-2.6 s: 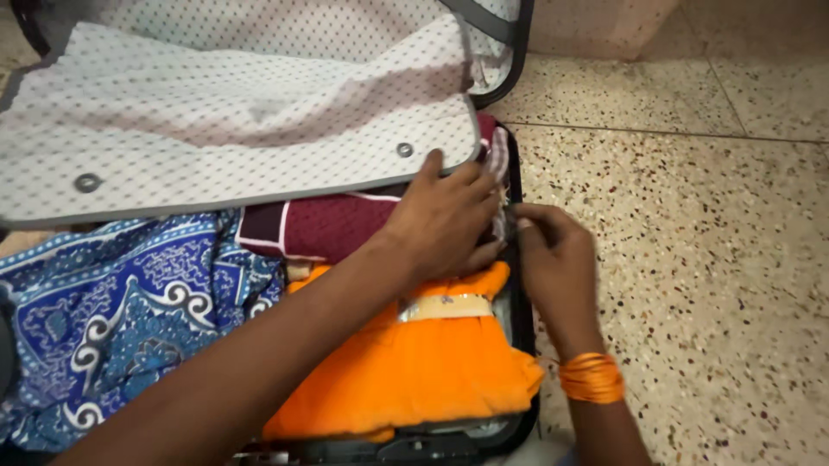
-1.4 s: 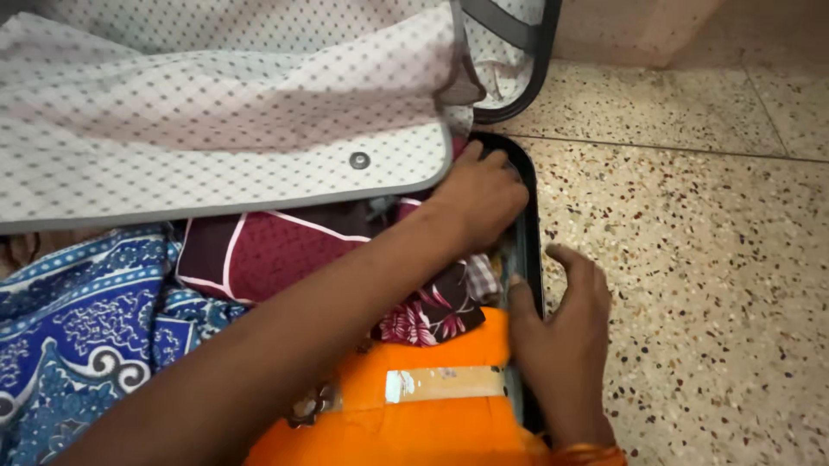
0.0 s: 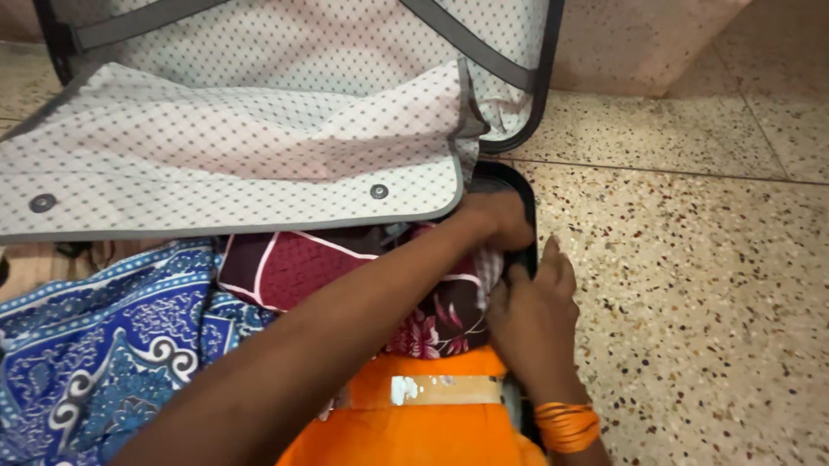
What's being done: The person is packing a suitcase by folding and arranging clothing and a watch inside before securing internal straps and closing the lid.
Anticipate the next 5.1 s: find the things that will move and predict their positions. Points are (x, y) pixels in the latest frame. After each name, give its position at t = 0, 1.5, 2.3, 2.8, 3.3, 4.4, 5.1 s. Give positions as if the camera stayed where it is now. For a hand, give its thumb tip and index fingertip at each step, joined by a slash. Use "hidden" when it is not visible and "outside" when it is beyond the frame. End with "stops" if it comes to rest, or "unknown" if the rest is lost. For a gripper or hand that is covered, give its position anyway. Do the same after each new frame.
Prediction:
white dotted divider flap: (246, 155) (246, 155) (246, 155) (246, 155) (246, 155) (271, 164) (237, 213)
grey elastic strap with buckle half: hidden (525, 235) (557, 367) (465, 387) (446, 369) hidden outside
left hand: (527, 236)/(510, 225) (530, 176)/(540, 199) outside outside/(223, 431) (69, 264)/(8, 247) outside outside
right hand: (501, 291)/(515, 270) (567, 229)/(540, 228) (591, 393)/(542, 380) outside/(451, 426) (418, 456)/(437, 410) (407, 267)/(429, 258) (508, 331)/(529, 323)

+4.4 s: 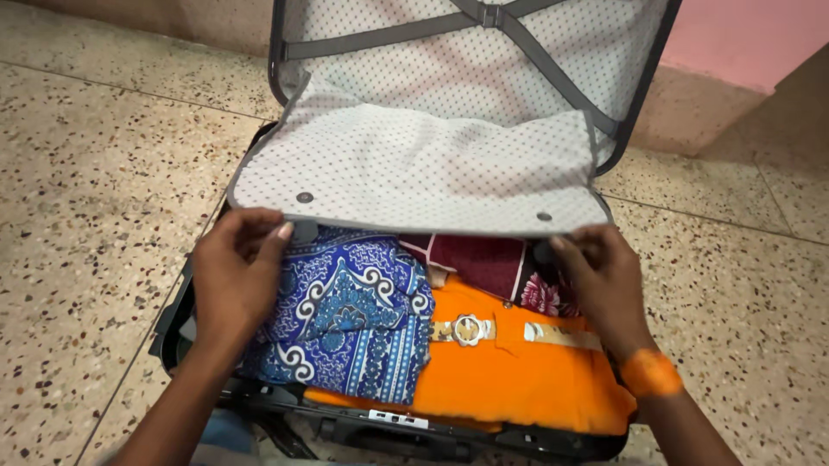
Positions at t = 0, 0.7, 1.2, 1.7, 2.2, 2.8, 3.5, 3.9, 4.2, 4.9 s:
white dotted divider flap: (425, 166) (441, 193) (431, 239) (432, 245) (424, 240) (411, 252) (410, 290) (418, 299) (416, 300) (418, 280)
left hand: (285, 231)/(277, 222) (244, 186)/(228, 154) (261, 323)/(260, 315) (286, 364)/(288, 356) (297, 368)/(285, 351) (334, 384)/(316, 352) (523, 454)/(517, 455) (525, 442)/(537, 443) (533, 450)/(535, 446) outside/(531, 447)
right hand: (558, 245)/(569, 242) (694, 258)/(691, 263) (606, 389)/(603, 381) (566, 427)/(569, 420) (562, 437)/(558, 429) (569, 431)/(563, 421) (581, 448)/(572, 425) outside/(565, 440) outside/(574, 440) (588, 452)/(577, 432)

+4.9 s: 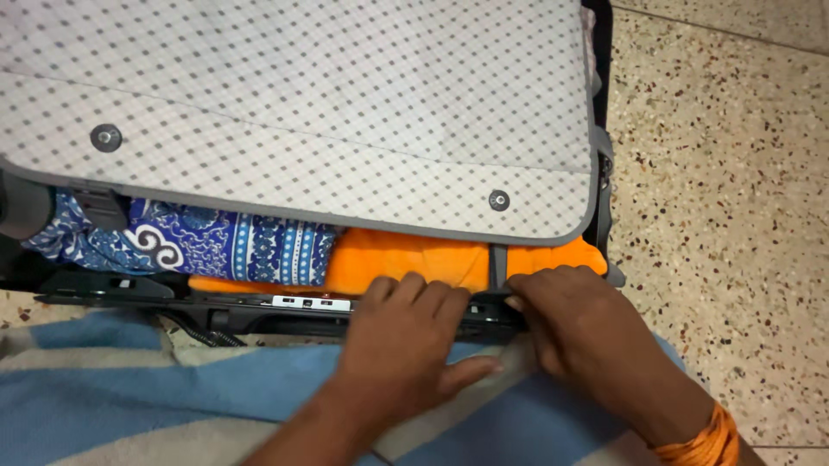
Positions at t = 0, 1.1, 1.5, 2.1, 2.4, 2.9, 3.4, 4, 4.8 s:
white dotted divider flap: (311, 97) (297, 80) (300, 82) (299, 79) (297, 79) (299, 78) (315, 39) stops
grey elastic strap with buckle half: (23, 207) (23, 207) (23, 207) (23, 207) (23, 207) (23, 207) (23, 207) (23, 207) (27, 151)
left hand: (491, 369)/(459, 309) (521, 342)/(482, 298) (513, 348)/(438, 298) (468, 355)/(440, 297) (459, 355)/(434, 303) (473, 345)/(432, 302) (442, 395)/(421, 319) (246, 300)/(239, 268) outside
right hand: (525, 314)/(516, 292) (526, 287)/(516, 267) (516, 332)/(491, 293) (507, 334)/(483, 317) (504, 352)/(478, 319) (501, 337)/(481, 313) (502, 299)/(507, 258) (475, 358)/(505, 315) (38, 172)/(16, 146)

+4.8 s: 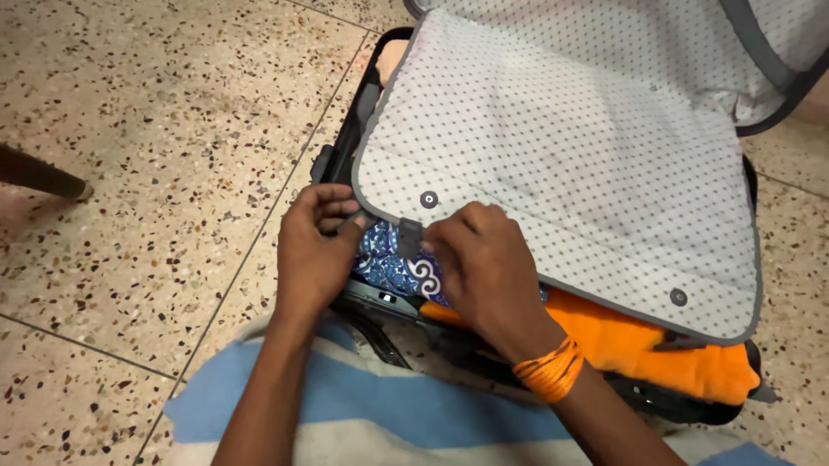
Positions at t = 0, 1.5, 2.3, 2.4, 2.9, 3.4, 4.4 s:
grey elastic strap with buckle half: hidden (759, 297) (643, 192) (617, 201) (596, 218) (589, 219) (631, 226)
grey elastic strap with buckle half: (347, 223) (394, 45) (528, 174) (529, 182) (547, 196) (551, 203) (515, 187)
left hand: (365, 223)/(349, 196) (406, 8)/(420, 12) (560, 189)/(546, 180) (553, 190)/(552, 187) (565, 209)/(568, 200) (556, 191)/(569, 181) (520, 200)/(523, 162)
right hand: (431, 246)/(429, 230) (739, 304)/(744, 271) (621, 199)/(603, 199) (600, 209)/(585, 197) (591, 220)/(581, 204) (609, 217)/(584, 202) (620, 241)/(634, 214)

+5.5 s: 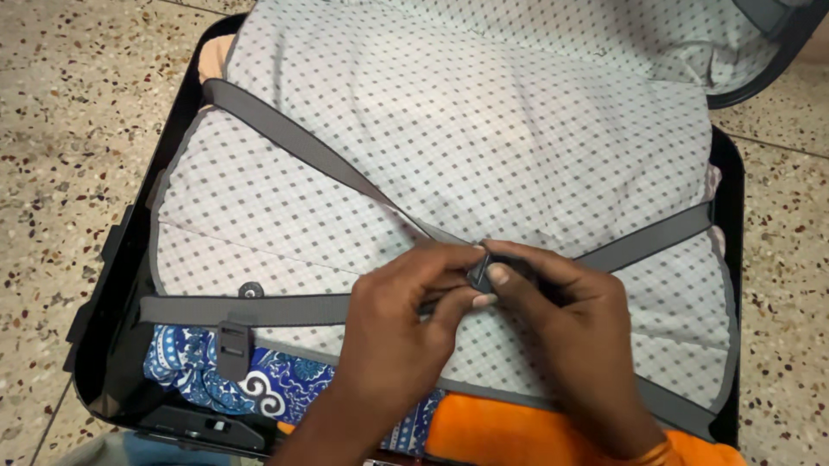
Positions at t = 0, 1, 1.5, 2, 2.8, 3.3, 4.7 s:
grey elastic strap with buckle half: (505, 269) (538, 272) (526, 278) (521, 270) (513, 261) (509, 258) (499, 263)
grey elastic strap with buckle half: (477, 272) (463, 267) (483, 268) (491, 264) (489, 262) (488, 262) (478, 266)
left hand: (482, 295)/(476, 259) (459, 278)/(456, 254) (479, 256)/(477, 250) (486, 247)/(486, 243) (481, 250)/(474, 249) (482, 254)/(479, 253) (474, 256)/(470, 250)
right hand: (501, 272)/(492, 248) (527, 280)/(504, 239) (528, 293)/(540, 260) (533, 273)/(533, 249) (518, 265)/(525, 253) (513, 268)/(521, 251) (498, 270)/(491, 256)

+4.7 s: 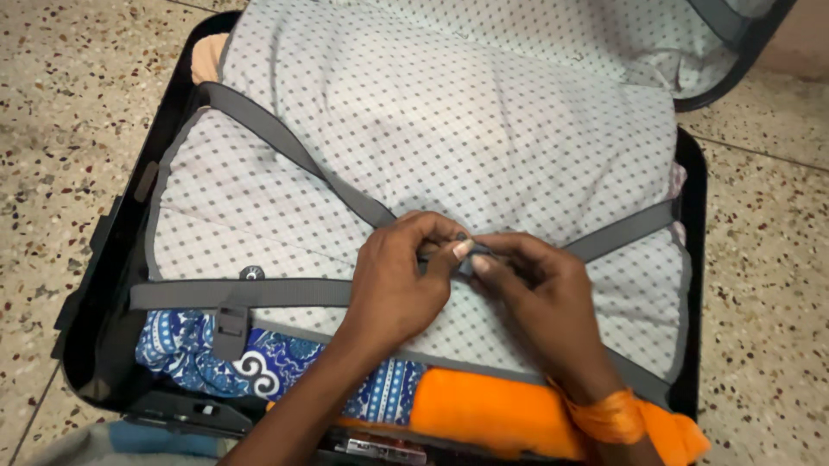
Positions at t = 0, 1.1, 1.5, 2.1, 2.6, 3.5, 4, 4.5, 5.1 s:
grey elastic strap with buckle half: (482, 256) (474, 262) (478, 283) (469, 280) (469, 280) (473, 286) (465, 232) stops
grey elastic strap with buckle half: (462, 258) (447, 266) (448, 288) (438, 277) (438, 277) (440, 285) (438, 233) stops
left hand: (459, 250)/(455, 244) (452, 259)/(451, 249) (453, 272)/(457, 260) (435, 240)/(421, 162) (415, 313)/(409, 228) (244, 355)/(255, 319) (288, 137)/(291, 125) (222, 203)/(152, 158) (197, 209)/(136, 190)
right hand: (481, 264)/(474, 250) (465, 265)/(463, 255) (464, 282)/(469, 270) (464, 275)/(507, 200) (480, 354)/(516, 286) (592, 418)/(602, 381) (563, 249)/(563, 217) (622, 313)/(676, 266) (670, 337)/(693, 330)

